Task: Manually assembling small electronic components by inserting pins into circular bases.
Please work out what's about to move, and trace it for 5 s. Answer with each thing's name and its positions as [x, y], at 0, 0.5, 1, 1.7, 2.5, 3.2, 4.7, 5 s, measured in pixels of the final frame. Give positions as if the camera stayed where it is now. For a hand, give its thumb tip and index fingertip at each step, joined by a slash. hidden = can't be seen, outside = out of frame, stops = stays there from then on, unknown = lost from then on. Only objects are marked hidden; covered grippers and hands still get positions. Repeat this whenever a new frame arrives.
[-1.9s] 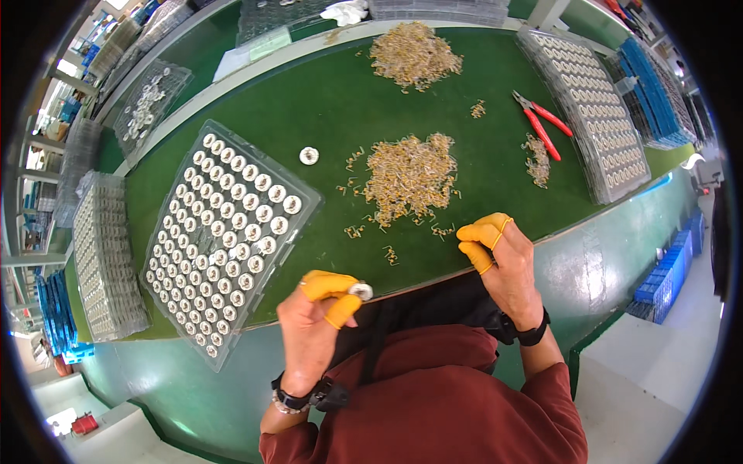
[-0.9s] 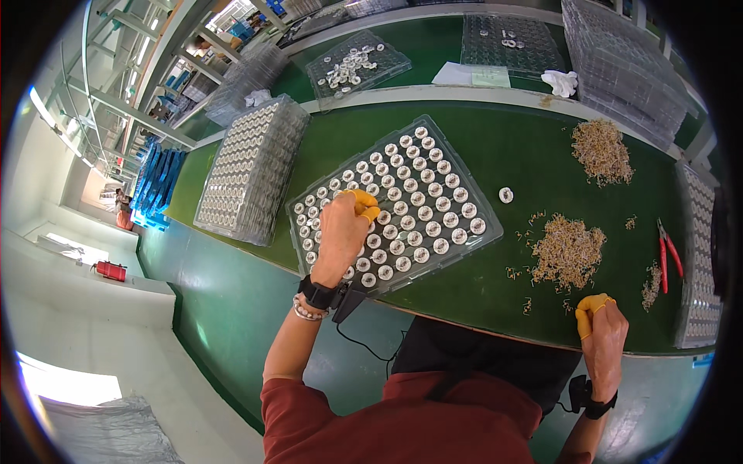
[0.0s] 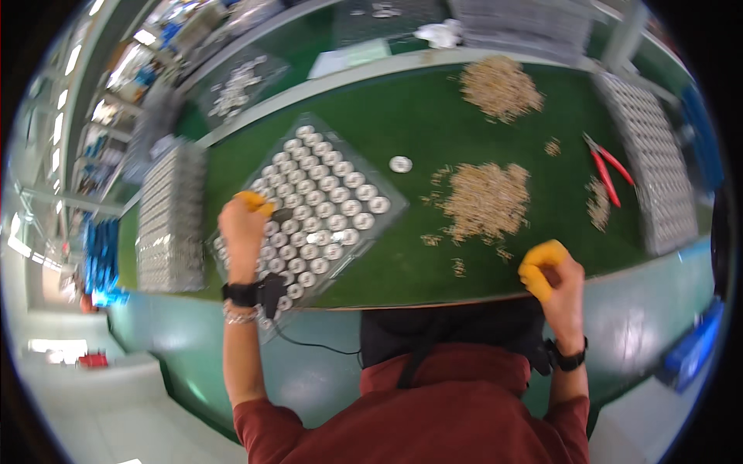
white circular base: [262, 206] [432, 284] [466, 296] [460, 297] [422, 282] [434, 289] [463, 302] [429, 289]
left hand: [269, 205]/[257, 203] [429, 289]/[431, 271] [460, 301]/[462, 285] [457, 306]/[457, 288] [416, 283]/[424, 265] [431, 290]/[437, 271] [458, 309]/[460, 296] [423, 294]/[426, 278]
right hand: [525, 272]/[529, 264] [486, 292]/[493, 282] [473, 294]/[484, 285] [467, 295]/[475, 293] [470, 271]/[474, 265] [489, 263]/[494, 249] [467, 306]/[474, 292] [521, 270]/[526, 259]

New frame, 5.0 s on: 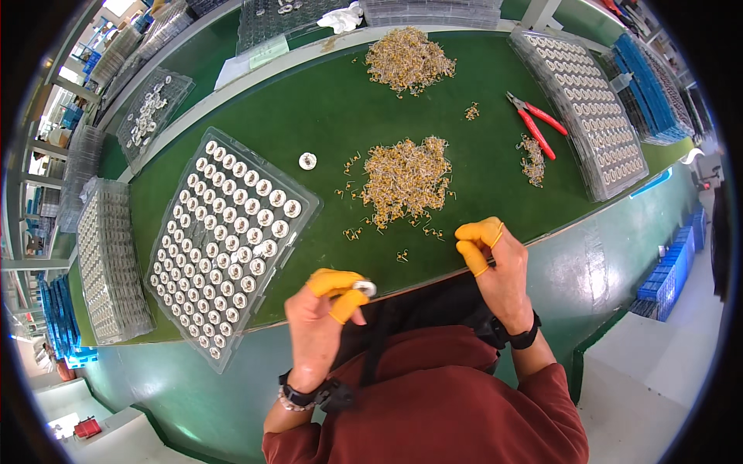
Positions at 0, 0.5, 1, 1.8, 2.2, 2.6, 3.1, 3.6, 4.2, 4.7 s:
white circular base: [363, 288] [220, 249] [210, 236] hidden hidden hidden hidden hidden hidden hidden
white circular base: hidden hidden hidden [188, 215] [177, 222] [324, 268] [402, 284] [398, 285] [400, 284] [362, 272]
left hand: [359, 294]/[357, 278] [213, 253]/[208, 247] [203, 237]/[198, 233] [191, 220]/[182, 218] [180, 222]/[172, 217] [325, 278]/[315, 262] [397, 293]/[395, 274] [394, 293]/[391, 275] [403, 300]/[394, 274] [356, 276]/[359, 254]
right hand: [460, 247]/[463, 235] [462, 235]/[467, 230] [465, 237]/[468, 230] [469, 236]/[471, 230] [471, 237]/[474, 230] [435, 254]/[438, 246] [409, 280]/[416, 268] [406, 280]/[415, 270] [404, 285]/[416, 272] [444, 248]/[445, 236]

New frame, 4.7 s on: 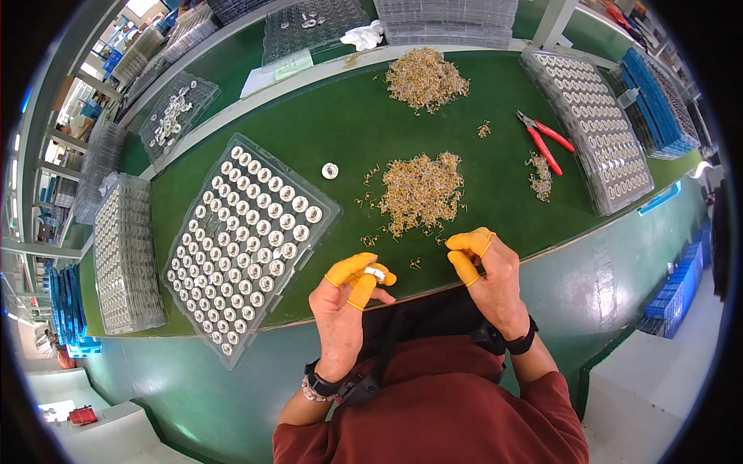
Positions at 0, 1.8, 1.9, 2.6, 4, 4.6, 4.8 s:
white circular base: [375, 274] [411, 292] [411, 291] [407, 294] [211, 235] hidden hidden
left hand: [370, 277]/[373, 256] [409, 299]/[405, 282] [409, 300]/[405, 282] [409, 304]/[403, 286] [205, 235]/[200, 233] [202, 218]/[198, 215] [207, 209]/[203, 205]
right hand: [452, 255]/[454, 243] [417, 287]/[422, 277] [417, 288]/[422, 277] [416, 296]/[417, 287] [430, 263]/[434, 256] stops

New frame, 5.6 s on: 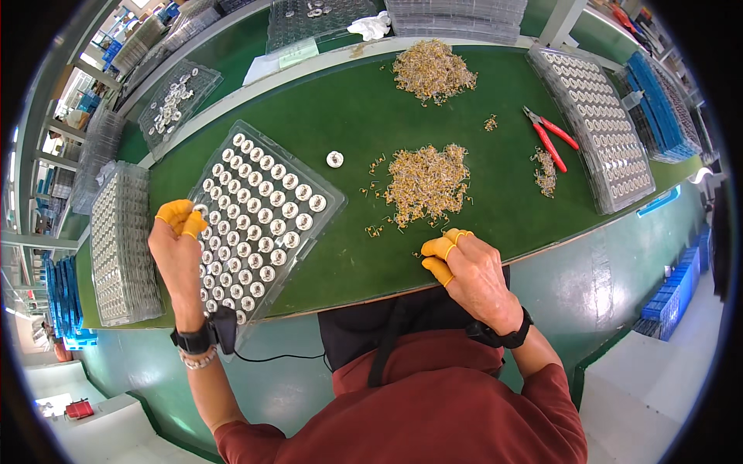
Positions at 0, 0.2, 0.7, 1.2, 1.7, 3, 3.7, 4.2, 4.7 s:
white circular base: [200, 211] [250, 241] [394, 285] [406, 286] [405, 287] [404, 283] [385, 272] stops
left hand: [193, 218]/[188, 206] [244, 243]/[238, 228] [390, 290]/[387, 273] [402, 291]/[400, 278] [402, 292]/[400, 277] [407, 296]/[401, 276] [380, 276]/[385, 258] [386, 276]/[391, 258] [386, 277]/[392, 257]
right hand: [429, 261]/[433, 251] [424, 263]/[428, 254] [418, 273]/[423, 263] [415, 282]/[419, 270] [414, 281]/[419, 272] [408, 287]/[415, 274] [449, 241]/[457, 229] [446, 247]/[456, 244] [452, 250]/[456, 241]

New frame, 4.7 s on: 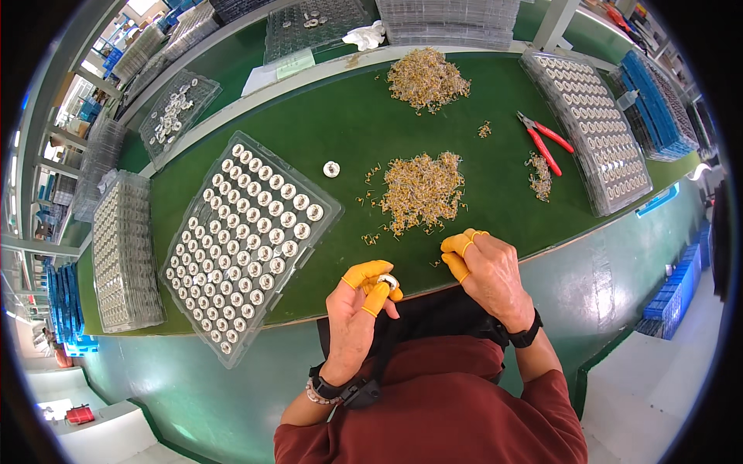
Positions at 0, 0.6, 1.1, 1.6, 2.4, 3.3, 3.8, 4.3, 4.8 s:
white circular base: [388, 282] [386, 283] [391, 283] [395, 284] [404, 285] [410, 291] stops
right hand: [449, 258]/[453, 249] [441, 251]/[449, 242] [447, 264]/[436, 259] [446, 256]/[447, 243] [437, 258]/[442, 254] [420, 286]/[418, 274] [418, 285]/[418, 272] [418, 287]/[415, 280] [416, 292]/[413, 283]

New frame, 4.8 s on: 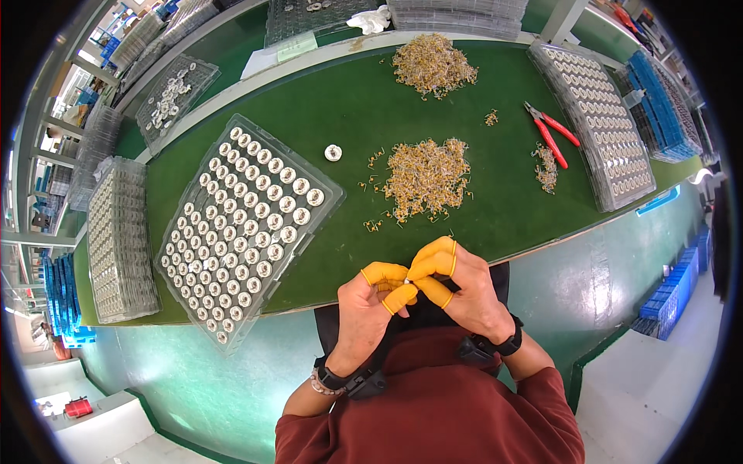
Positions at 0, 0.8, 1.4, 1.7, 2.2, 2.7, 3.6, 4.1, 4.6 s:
white circular base: [407, 281] [413, 280] [416, 282] [408, 286] [291, 265] [196, 204] [203, 195] hidden hidden
left hand: [412, 290]/[407, 274] [411, 289]/[408, 274] [416, 292]/[409, 277] [405, 292]/[404, 277] [286, 269]/[280, 254] [190, 206]/[186, 203] [200, 208]/[199, 201] [209, 213]/[204, 207] [189, 215]/[190, 207]
right hand: [419, 282]/[416, 272] [418, 284]/[417, 262] [420, 283]/[420, 265] [448, 279]/[453, 258] [459, 242]/[462, 231] [466, 238]/[470, 233] [469, 244]/[474, 237] [464, 236]/[471, 235] [471, 235]/[473, 237]

